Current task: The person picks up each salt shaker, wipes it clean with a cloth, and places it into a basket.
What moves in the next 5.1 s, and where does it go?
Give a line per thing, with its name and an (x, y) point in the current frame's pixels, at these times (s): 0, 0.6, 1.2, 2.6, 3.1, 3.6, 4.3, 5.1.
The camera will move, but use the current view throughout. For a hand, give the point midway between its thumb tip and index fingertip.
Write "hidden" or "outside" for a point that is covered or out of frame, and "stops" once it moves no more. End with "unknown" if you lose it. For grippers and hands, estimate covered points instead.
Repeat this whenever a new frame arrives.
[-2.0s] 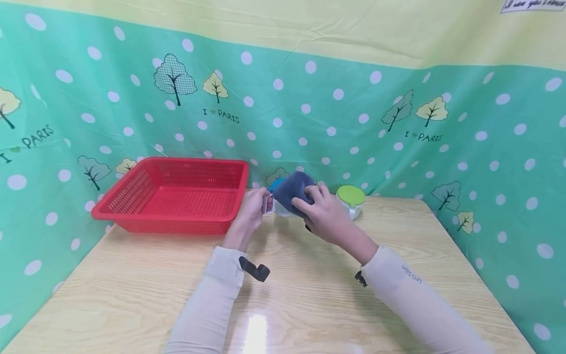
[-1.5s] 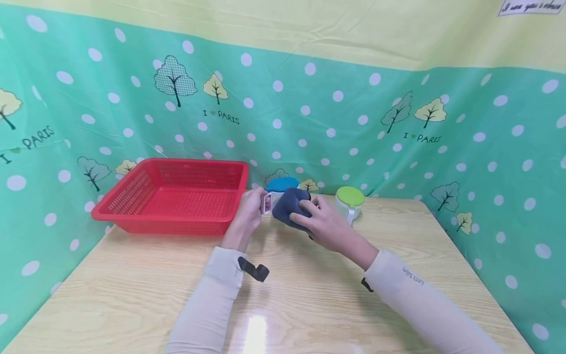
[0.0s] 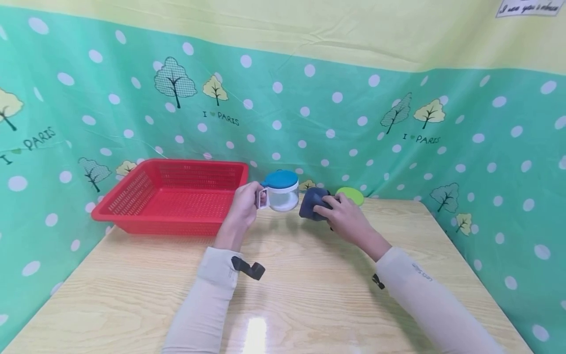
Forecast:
blue-lidded salt shaker: (281, 191) (272, 185) (229, 181) (212, 192) (214, 194) stops
dark blue-gray cloth: (314, 204) (323, 195) (342, 185) (398, 195) (398, 206) (398, 208) (397, 211) (396, 213)
left hand: (257, 191) (247, 186) (205, 182) (192, 185) (196, 189) unknown
right hand: (317, 215) (327, 207) (347, 196) (401, 199) (403, 207) (403, 209) (402, 212) (402, 215)

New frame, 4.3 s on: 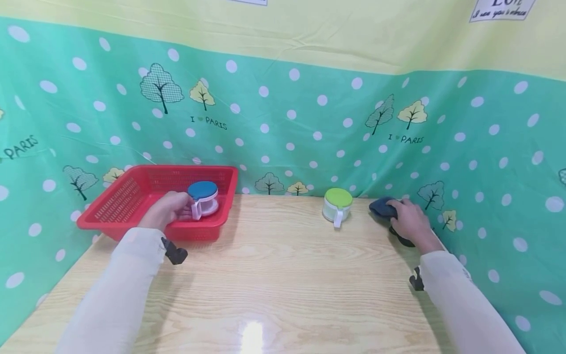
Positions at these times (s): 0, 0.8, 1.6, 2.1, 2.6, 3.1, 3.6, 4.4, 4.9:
left hand: (189, 204) (189, 186) (254, 176) (285, 188) (310, 204) (332, 216) (339, 219) (327, 214) (322, 208)
right hand: (390, 210) (389, 213) (383, 215) (384, 213) (383, 215) stops

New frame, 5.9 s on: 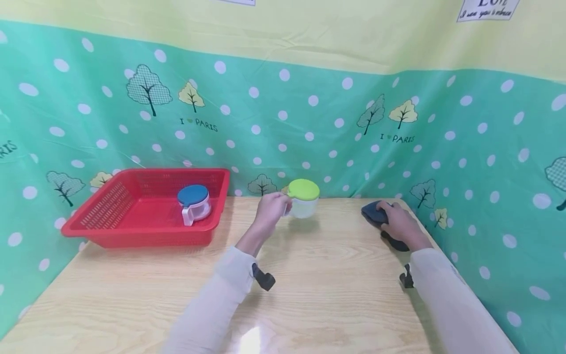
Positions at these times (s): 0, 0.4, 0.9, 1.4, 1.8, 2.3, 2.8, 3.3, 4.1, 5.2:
green-lidded salt shaker: (302, 198) (282, 197) (270, 191) (259, 187) (260, 185) (262, 186) (268, 189) (274, 194) (272, 196) (265, 190)
dark blue-gray cloth: (376, 213) (373, 204) (358, 194) (339, 191) (321, 195) (305, 195) (303, 194) (307, 193) (305, 192) (283, 204)
left hand: (287, 203) (266, 203) (251, 197) (240, 191) (240, 189) (241, 191) (245, 192) (250, 197) stops
right hand: (379, 216) (377, 206) (362, 197) (343, 197) (324, 201) (311, 204) (308, 206) (311, 205) (309, 205) (287, 218)

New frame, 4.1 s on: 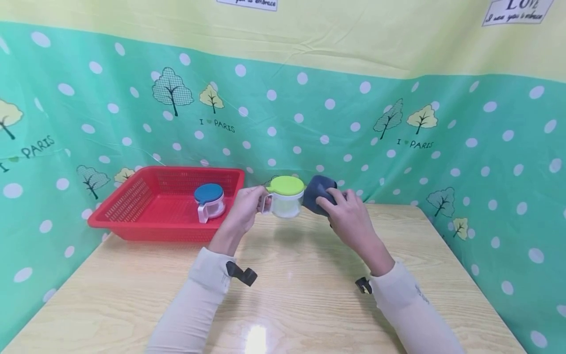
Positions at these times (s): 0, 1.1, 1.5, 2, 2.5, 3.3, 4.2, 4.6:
dark blue-gray cloth: (318, 195) (297, 206) (290, 214) (287, 223) (293, 220) (314, 201) (320, 196) (316, 197)
right hand: (322, 208) (300, 219) (293, 227) (290, 233) (298, 228) (318, 211) stops

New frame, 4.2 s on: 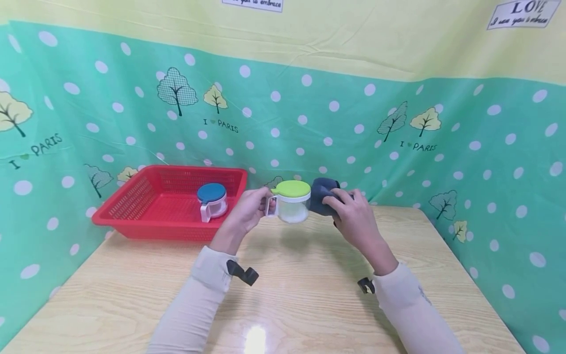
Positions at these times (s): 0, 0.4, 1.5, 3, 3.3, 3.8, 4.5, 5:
dark blue-gray cloth: (324, 197) (319, 198) (303, 208) (319, 200) (319, 199) (318, 199) (314, 201) (307, 205)
right hand: (327, 209) (323, 211) (307, 220) (323, 211) (323, 211) (323, 212) (318, 214) (310, 217)

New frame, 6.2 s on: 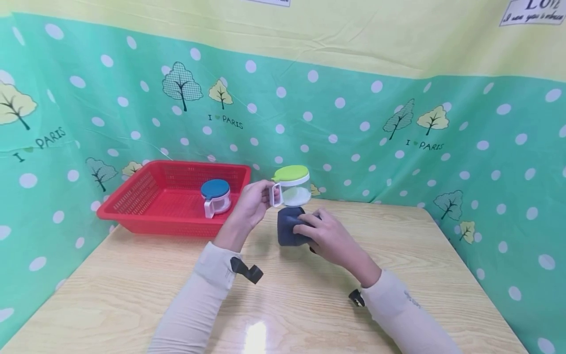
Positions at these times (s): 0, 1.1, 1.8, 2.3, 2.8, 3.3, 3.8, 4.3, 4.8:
green-lidded salt shaker: (292, 186) (291, 185) (288, 185) (289, 184) (292, 183) (291, 185) (294, 186) (299, 196) (301, 200)
dark blue-gray cloth: (293, 226) (306, 214) (304, 216) (312, 209) (302, 214) (299, 219) (313, 209) (326, 201) (328, 199)
right hand: (298, 237) (311, 220) (309, 221) (317, 214) (307, 220) (305, 225) (318, 214) (323, 210) (324, 209)

